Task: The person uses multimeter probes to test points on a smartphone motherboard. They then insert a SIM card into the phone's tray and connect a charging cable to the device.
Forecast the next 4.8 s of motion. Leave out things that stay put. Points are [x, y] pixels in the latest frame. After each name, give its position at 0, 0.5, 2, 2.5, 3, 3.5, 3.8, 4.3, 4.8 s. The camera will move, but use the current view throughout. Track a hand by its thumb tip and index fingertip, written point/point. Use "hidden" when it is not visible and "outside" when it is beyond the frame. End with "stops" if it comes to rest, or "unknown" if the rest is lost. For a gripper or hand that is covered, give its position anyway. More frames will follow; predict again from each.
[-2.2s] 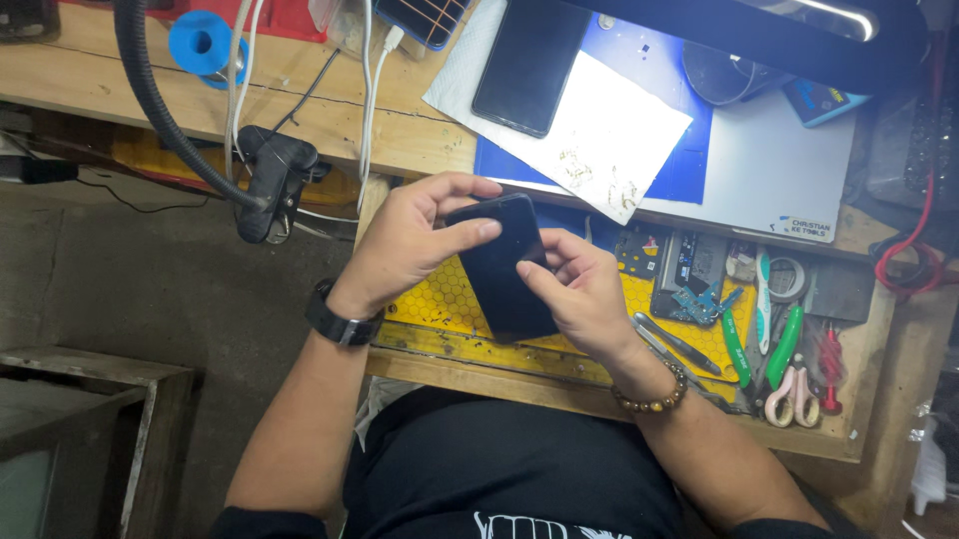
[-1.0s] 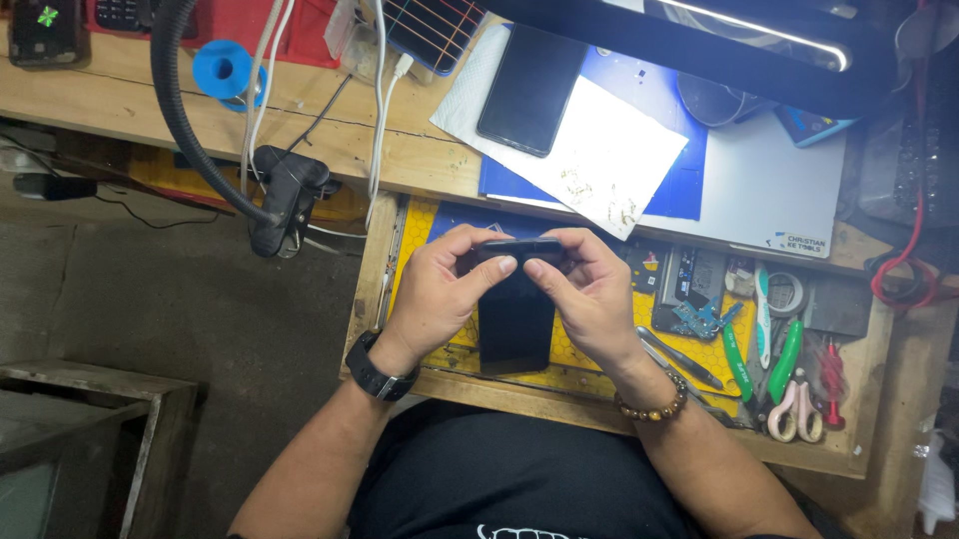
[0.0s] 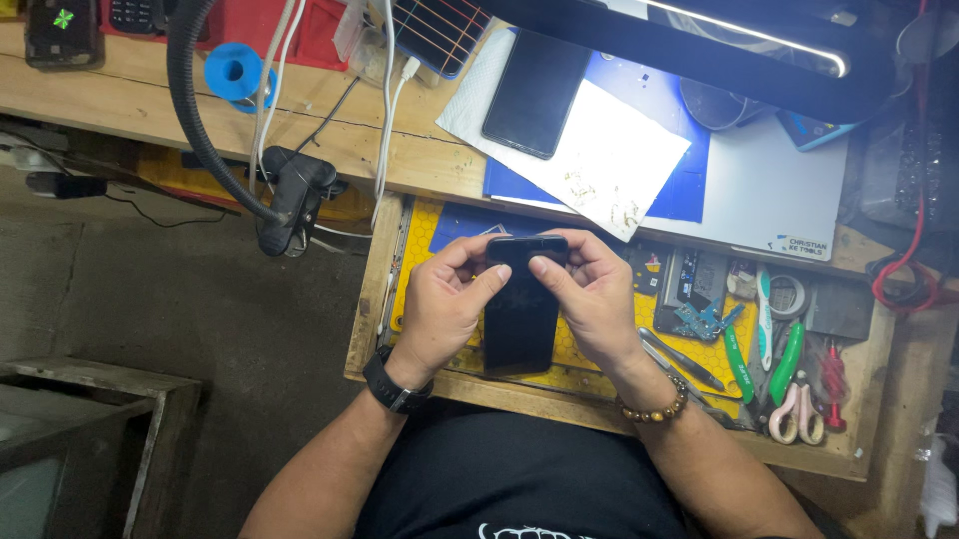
black smartphone with exposed battery and motherboard: [521, 305] [533, 309] [540, 323] [528, 309] [527, 301] [527, 306] [527, 310] [518, 327] [539, 331]
left hand: [505, 272]/[509, 238] [511, 270]/[515, 234] [517, 293]/[520, 265] [525, 265]/[523, 243] [513, 241]/[520, 230] [512, 243]/[512, 221] [541, 271]/[520, 230] [537, 274]/[514, 234] [543, 276]/[532, 233]
right hand: [538, 265]/[539, 241] [545, 256]/[537, 244] [545, 262]/[520, 255] [534, 284]/[538, 261] [526, 286]/[527, 255] [524, 285]/[526, 263] [529, 283]/[530, 266] [526, 302]/[534, 263] [521, 315]/[555, 243]

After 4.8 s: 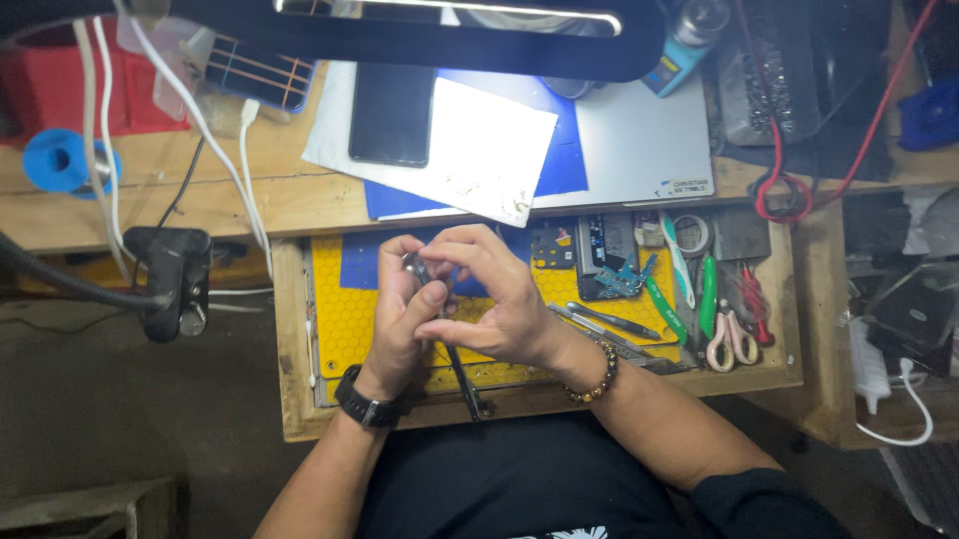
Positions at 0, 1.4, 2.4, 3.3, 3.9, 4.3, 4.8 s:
black smartphone with exposed battery and motherboard: [448, 341] [438, 341] [445, 313] [446, 308] [446, 310] [447, 302] [437, 308]
beige charging cable with yellow tape: [93, 165] [93, 165] [93, 165] [93, 165] [189, 344] [14, 479] [136, 427]
left hand: [437, 285]/[420, 243] [427, 290]/[414, 244] [315, 312]/[332, 264] [320, 300]/[308, 280] [301, 347]/[295, 330] [141, 490]/[139, 488] [300, 456]/[297, 438]
right hand: [422, 332]/[429, 253] [431, 333]/[429, 257] [479, 341]/[463, 324] [472, 336]/[464, 316] [473, 338]/[464, 317] [476, 331]/[469, 315] [465, 336]/[458, 319]

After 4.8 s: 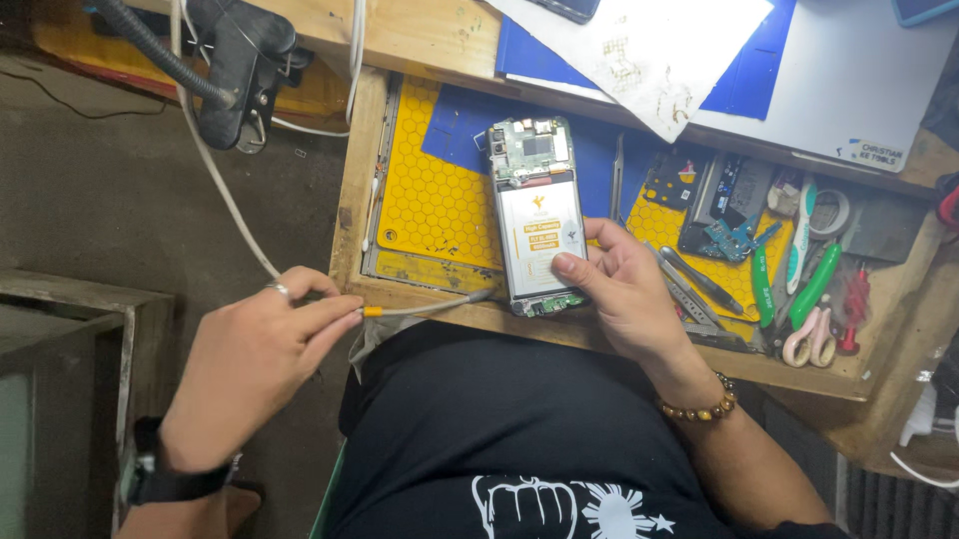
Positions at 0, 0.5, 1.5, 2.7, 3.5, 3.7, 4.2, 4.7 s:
black smartphone with exposed battery and motherboard: [538, 216] [509, 218] [472, 191] [467, 133] [467, 130] [468, 133] [472, 138] [482, 143]
beige charging cable with yellow tape: [240, 225] [226, 233] [253, 258] [313, 219] [330, 212] [330, 215] [328, 213] [318, 204]
left hand: [355, 323]/[354, 304] [456, 318]/[446, 251] [492, 260]/[490, 212] [513, 236]/[495, 166] [508, 233]/[495, 180] [510, 237]/[493, 182] [514, 242]/[490, 180] [520, 247]/[495, 182]
right hand: [561, 257]/[553, 236] [541, 260]/[527, 229] [500, 307]/[497, 291] [539, 284]/[527, 271] [534, 267]/[504, 275] [534, 266]/[507, 277] [532, 266]/[521, 288] [538, 257]/[526, 291]

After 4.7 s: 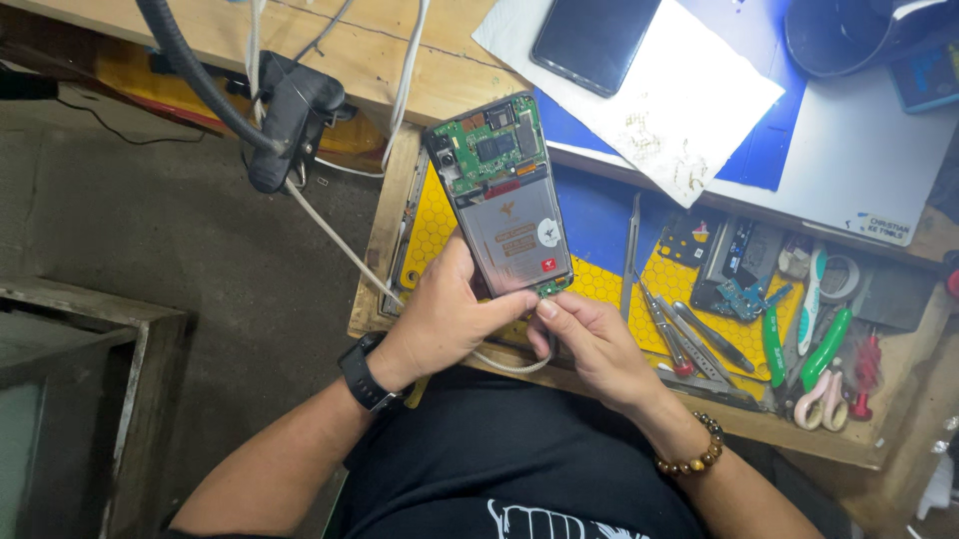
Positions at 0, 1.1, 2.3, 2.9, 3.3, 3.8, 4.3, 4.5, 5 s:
black smartphone with exposed battery and motherboard: [501, 198] [520, 181] [522, 187] [530, 192] [546, 206] [550, 221] [566, 242] [565, 247] [563, 249]
left hand: [530, 296]/[510, 233] [540, 286]/[523, 196] [543, 296]/[529, 214] [545, 302]/[532, 225] [544, 306]/[535, 224] [544, 317]/[537, 236] [548, 335]/[550, 247] [548, 338]/[552, 248] [543, 341]/[549, 252]
right hand: [546, 305]/[533, 336] [554, 294]/[541, 319] [554, 309]/[538, 314] [553, 317]/[542, 306] [543, 329]/[537, 311] [548, 336]/[547, 320] [594, 245]/[592, 204] [598, 225]/[590, 204] [595, 225]/[588, 209]

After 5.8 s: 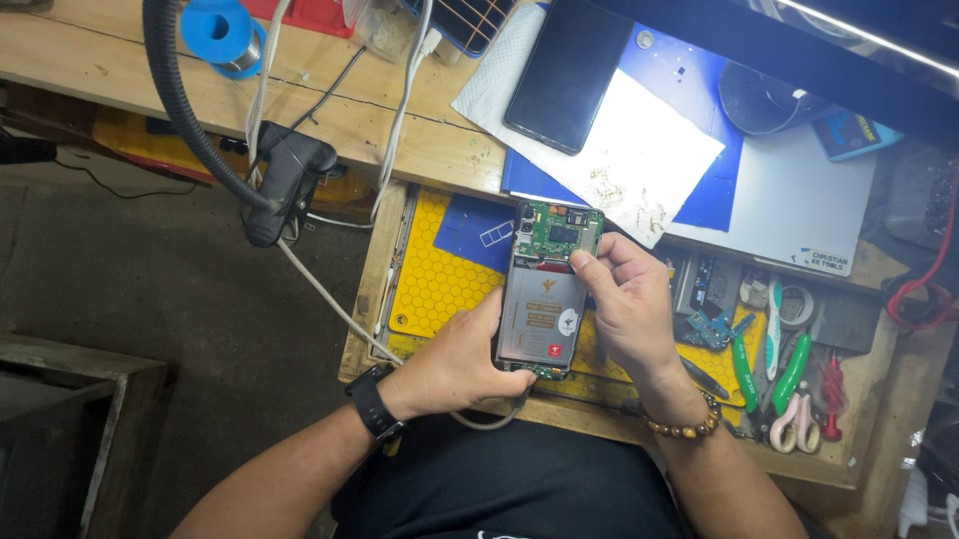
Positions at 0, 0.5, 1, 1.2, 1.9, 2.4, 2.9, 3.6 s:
black smartphone with exposed battery and motherboard: [547, 290] [518, 262] [478, 230] [479, 228] [485, 222] [491, 252] [518, 339] [526, 305]
beige charging cable with yellow tape: [342, 313] [341, 317] [339, 318] [342, 315] [309, 334] [304, 292] stops
left hand: [532, 379]/[531, 298] [528, 359]/[524, 281] [518, 323]/[493, 257] [518, 322]/[494, 254] [514, 314]/[500, 248] [493, 340]/[492, 280] [538, 435]/[524, 352] [508, 371]/[495, 289]
right hand: [579, 254]/[570, 257] [563, 329]/[572, 307] [516, 358]/[527, 354] [517, 350]/[526, 348] [448, 458]/[457, 430] [547, 366]/[542, 358] [547, 378]/[546, 318] [545, 346]/[554, 291]

